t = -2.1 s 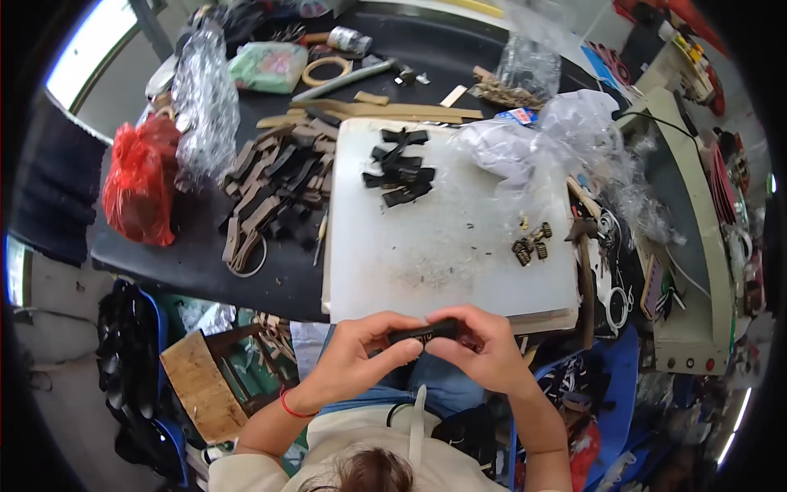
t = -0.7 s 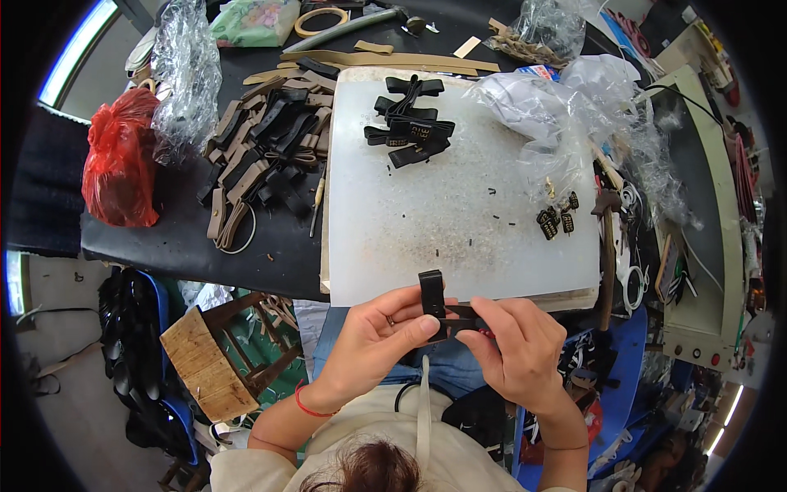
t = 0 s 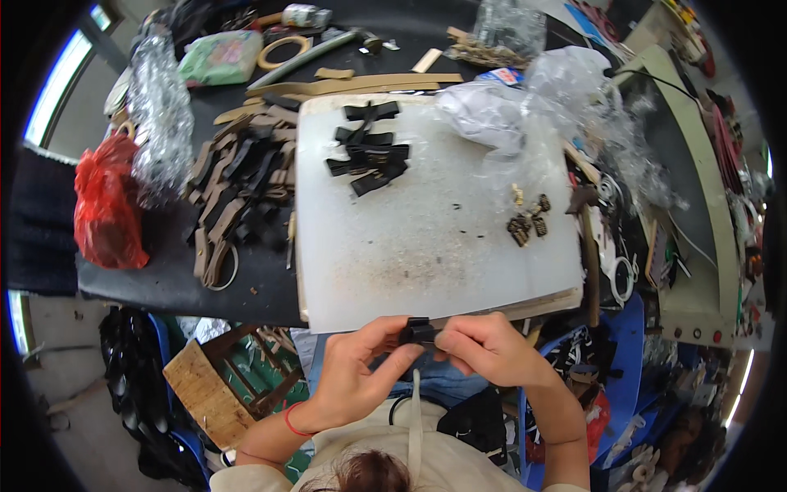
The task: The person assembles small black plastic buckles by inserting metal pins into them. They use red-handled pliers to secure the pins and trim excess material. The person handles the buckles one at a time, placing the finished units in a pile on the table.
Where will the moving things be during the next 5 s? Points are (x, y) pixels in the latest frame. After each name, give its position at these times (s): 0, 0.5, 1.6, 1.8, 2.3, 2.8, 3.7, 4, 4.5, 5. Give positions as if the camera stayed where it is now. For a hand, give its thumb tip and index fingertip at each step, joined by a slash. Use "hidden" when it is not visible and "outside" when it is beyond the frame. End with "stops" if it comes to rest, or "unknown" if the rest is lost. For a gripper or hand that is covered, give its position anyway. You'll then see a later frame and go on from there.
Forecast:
red-handled thread snips: (440, 341) (539, 256) (427, 339) (463, 294) (469, 317) (489, 304) (489, 287) (489, 288) (450, 355) (448, 321)
black folded strap: (418, 331) (365, 200) stops
black folded strap: (211, 214) (211, 214) (211, 214) (211, 214) (400, 279) (437, 295) (441, 305) (438, 309) (430, 294) (428, 315)
pronged metal logo plate: hidden (526, 232) (398, 310) (435, 274) (421, 322) (446, 313) (440, 310) (439, 314) hidden hidden
left hand: (413, 348)/(415, 321) (411, 249)/(420, 211) (376, 302)/(389, 301) (209, 217)/(203, 205) (388, 303)/(394, 265) (427, 330)/(431, 285) (435, 321)/(431, 289) (435, 325)/(430, 294) (425, 307)/(442, 284) (424, 325)/(433, 297)
right hand: (436, 346)/(445, 350) (525, 251)/(536, 227) (428, 316)/(401, 293) (453, 285)/(434, 259) (428, 325)/(429, 304) (454, 316)/(454, 302) (460, 309)/(460, 286) (456, 308)/(453, 289) (435, 343)/(445, 319) (446, 326)/(465, 324)

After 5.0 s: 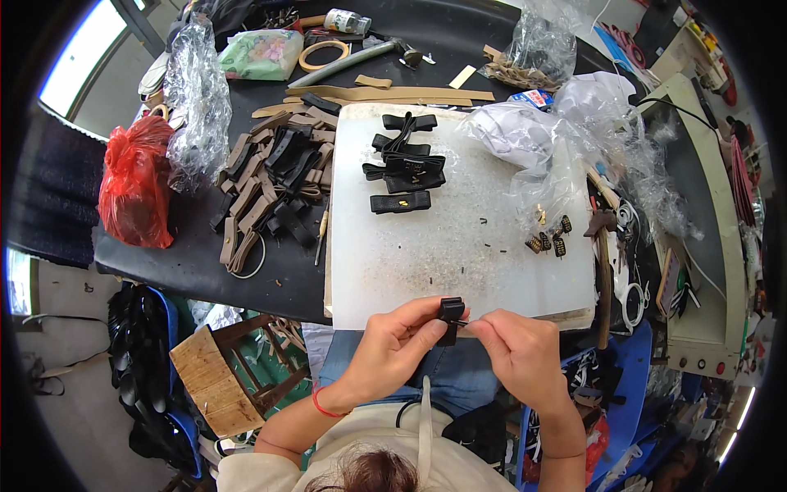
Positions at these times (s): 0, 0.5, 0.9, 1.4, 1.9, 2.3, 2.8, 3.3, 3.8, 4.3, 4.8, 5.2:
red-handled thread snips: (469, 326) (488, 318) (536, 294) (544, 269) (490, 306) (449, 323) (494, 291) (482, 338) (505, 315) (511, 290) (534, 298) (488, 316)
black folded strap: (450, 319) (463, 297) (398, 195) (407, 180) stops
black folded strap: (223, 214) (223, 214) (223, 214) (223, 214) (223, 214) (223, 214) (225, 216) (428, 282) (464, 295) (456, 304) (482, 314) (443, 292)
pronged metal logo plate: hidden (537, 245) (537, 245) (508, 261) (464, 295) (465, 283) (466, 270) (432, 324) (469, 307) (455, 311) (478, 322) hidden
left hand: (446, 328)/(456, 302) (455, 309)/(468, 282) (399, 216)/(400, 181) (468, 284)/(474, 256) (457, 288)/(458, 299) (426, 280)/(437, 291) (214, 217)/(209, 213) (406, 283)/(415, 260) (462, 327)/(461, 283) (458, 326)/(457, 290) (459, 323)/(477, 302) (441, 311)/(444, 279)
right hand: (466, 330)/(484, 331) (479, 326)/(489, 325) (523, 298)/(522, 298) (513, 269)/(516, 246) (475, 309)/(472, 284) (458, 300)/(436, 274) (481, 280)/(476, 259) (445, 328)/(449, 315) (472, 310)/(480, 295) (471, 309)/(478, 284) (489, 315)/(489, 292) (474, 324)/(496, 294)

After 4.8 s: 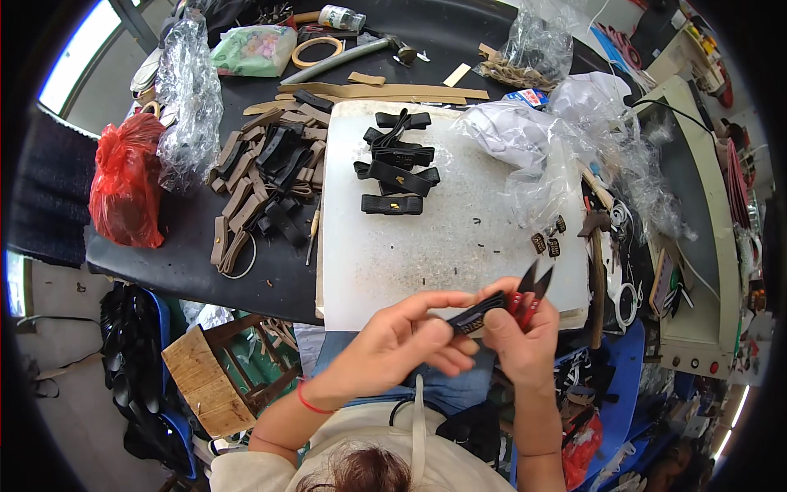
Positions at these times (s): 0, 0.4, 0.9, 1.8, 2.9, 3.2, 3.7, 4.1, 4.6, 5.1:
red-handled thread snips: (528, 299) (481, 317) (464, 320) (491, 329) (502, 314) (473, 333) (476, 298) (482, 299) (480, 322) (495, 307)
black folded strap: (475, 315) (434, 293) (439, 306) (447, 317) (403, 219) stops
black folded strap: hidden hidden (235, 159) (235, 159) (235, 159) (235, 159) (235, 159) (233, 167) (436, 285) (455, 294)
pronged metal logo plate: (471, 323) hidden hidden (451, 317) (405, 219) stops
pronged metal logo plate: hidden hidden hidden hidden (471, 296) (447, 307) (449, 276) (449, 283) (439, 310) (452, 305)
left hand: (452, 325)/(469, 302) (433, 312)/(436, 279) (442, 332)/(445, 298) (433, 319)/(438, 296) (459, 303)/(463, 296) (441, 305)/(444, 309) (301, 177)/(306, 179) (235, 177)/(222, 168) (415, 303)/(422, 266) (446, 319)/(446, 281)
right hand: (482, 316)/(482, 293) (467, 325)/(489, 295) (467, 322)/(475, 326) (457, 332)/(460, 297) (477, 310)/(479, 285) (465, 329)/(452, 300) (466, 296)/(452, 264) (459, 296)/(459, 274) (452, 316)/(451, 295) (462, 313)/(465, 298)

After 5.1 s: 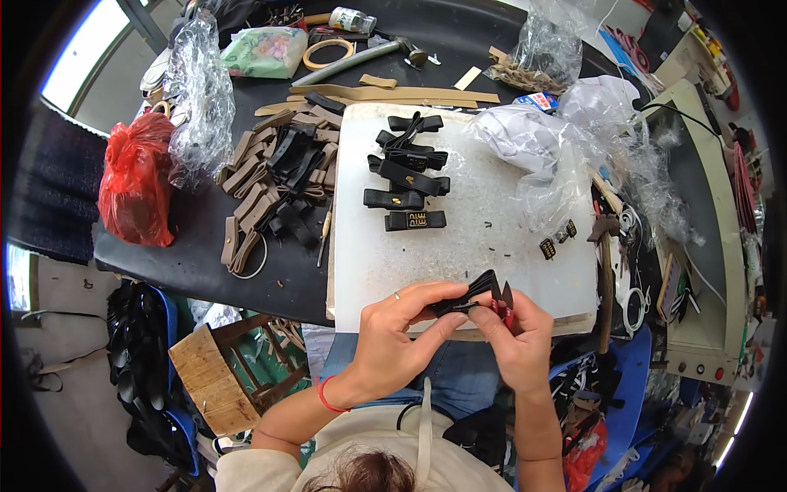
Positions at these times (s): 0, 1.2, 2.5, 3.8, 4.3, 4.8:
red-handled thread snips: (504, 309) (515, 305) (503, 324) (477, 335) (487, 296) (503, 308)
black folded strap: (465, 295) (466, 336) (451, 282) (412, 191) stops
black folded strap: hidden hidden hidden (280, 150) (284, 145) (454, 272)
pronged metal logo plate: hidden hidden (549, 245) (454, 310) (470, 275) (459, 299)
left hand: (455, 320)/(457, 282) (450, 311)/(470, 307) (427, 284)/(446, 258) (445, 308)/(450, 310) (277, 157)/(270, 142) (436, 296)/(446, 258)
right hand: (472, 314)/(475, 299) (476, 327)/(475, 291) (478, 320)/(500, 319) (474, 324)/(457, 301) (481, 288)/(474, 260) (469, 302)/(474, 291)

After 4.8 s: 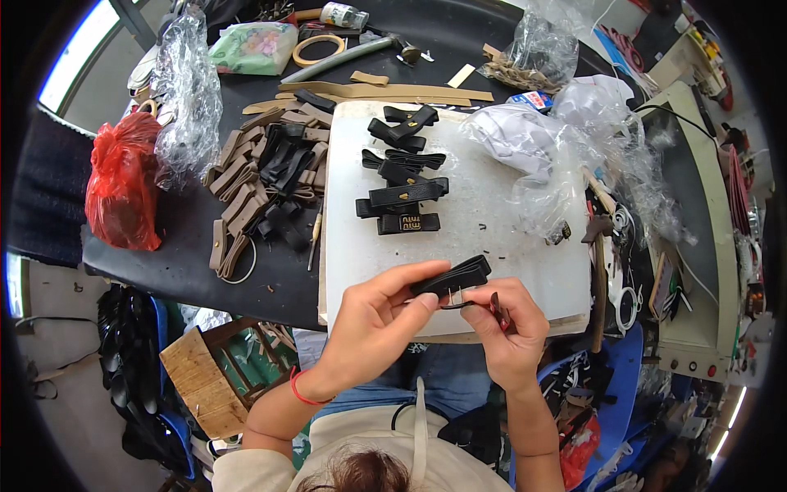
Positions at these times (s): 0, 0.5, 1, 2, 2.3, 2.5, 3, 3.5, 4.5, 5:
red-handled thread snips: (500, 314) (503, 309) (511, 295) (473, 320) (470, 329) (469, 333) (554, 255) (529, 309) (481, 308) (494, 323)
black folded strap: (451, 277) (460, 293) (465, 302) (453, 310) (449, 314) (449, 321) (424, 237) (396, 150) stops
black folded strap: hidden hidden hidden hidden hidden hidden hidden hidden (286, 167) (409, 252)
pronged metal logo plate: hidden hidden hidden hidden hidden hidden (555, 235) (489, 297) (463, 278) (447, 310)
left hand: (433, 301)/(443, 262) (452, 318)/(455, 281) (457, 323)/(454, 297) (444, 322)/(447, 294) (450, 329)/(458, 304) (450, 337)/(456, 313) (411, 166)/(415, 133) (483, 304)/(484, 285) (294, 177)/(284, 168) (398, 275)/(405, 237)
right hand: (466, 307)/(471, 297) (473, 309)/(482, 287) (477, 306)/(473, 294) (476, 321)/(483, 325) (476, 324)/(483, 332) (468, 333)/(474, 344) (556, 258)/(559, 228) (501, 288)/(501, 280) (473, 295)/(467, 267) (454, 319)/(456, 296)

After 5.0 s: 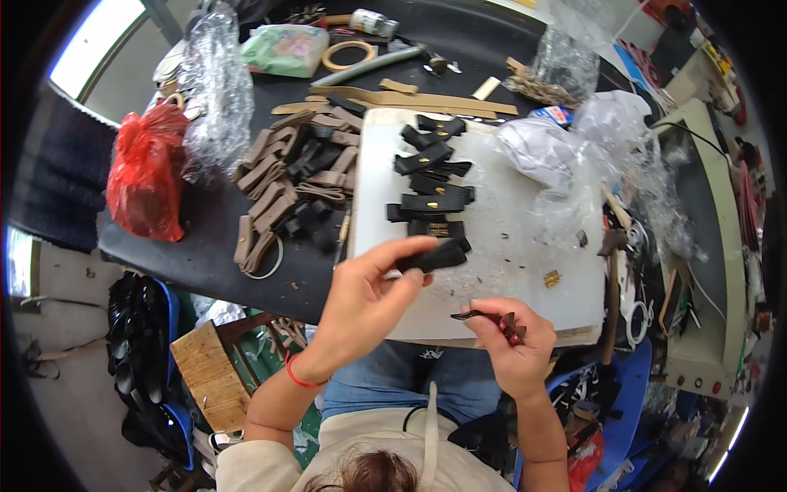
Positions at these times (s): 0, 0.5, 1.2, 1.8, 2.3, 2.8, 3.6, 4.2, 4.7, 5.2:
red-handled thread snips: (510, 328) (520, 321) (522, 303) (524, 311) (482, 323) (481, 326) (552, 300) (493, 363) (477, 356) (516, 330)
black folded strap: (432, 257) (476, 296) (470, 309) (469, 320) (458, 301) (463, 317) (440, 208) stops
black folded strap: hidden hidden hidden hidden hidden hidden hidden (300, 157) (300, 157) (311, 130)
pronged metal logo plate: (552, 278) (552, 278) (552, 278) (552, 278) (552, 278) (552, 278) (545, 281) (464, 326) (474, 315) (483, 305)
left hand: (420, 278)/(429, 242) (467, 326)/(476, 285) (465, 325)/(465, 302) (456, 315)/(478, 317) (457, 315)/(466, 282) (460, 334)/(475, 304) (465, 291)/(482, 264) (456, 319)/(462, 325) (449, 306)/(451, 312) (307, 145)/(310, 132)
right hand: (472, 324)/(475, 301) (489, 315)/(496, 298) (481, 317)/(482, 293) (492, 313)/(493, 285) (475, 327)/(486, 305) (480, 327)/(486, 337) (539, 307)/(544, 277) (474, 334)/(471, 318) (466, 321)/(466, 300) (492, 312)/(492, 296)

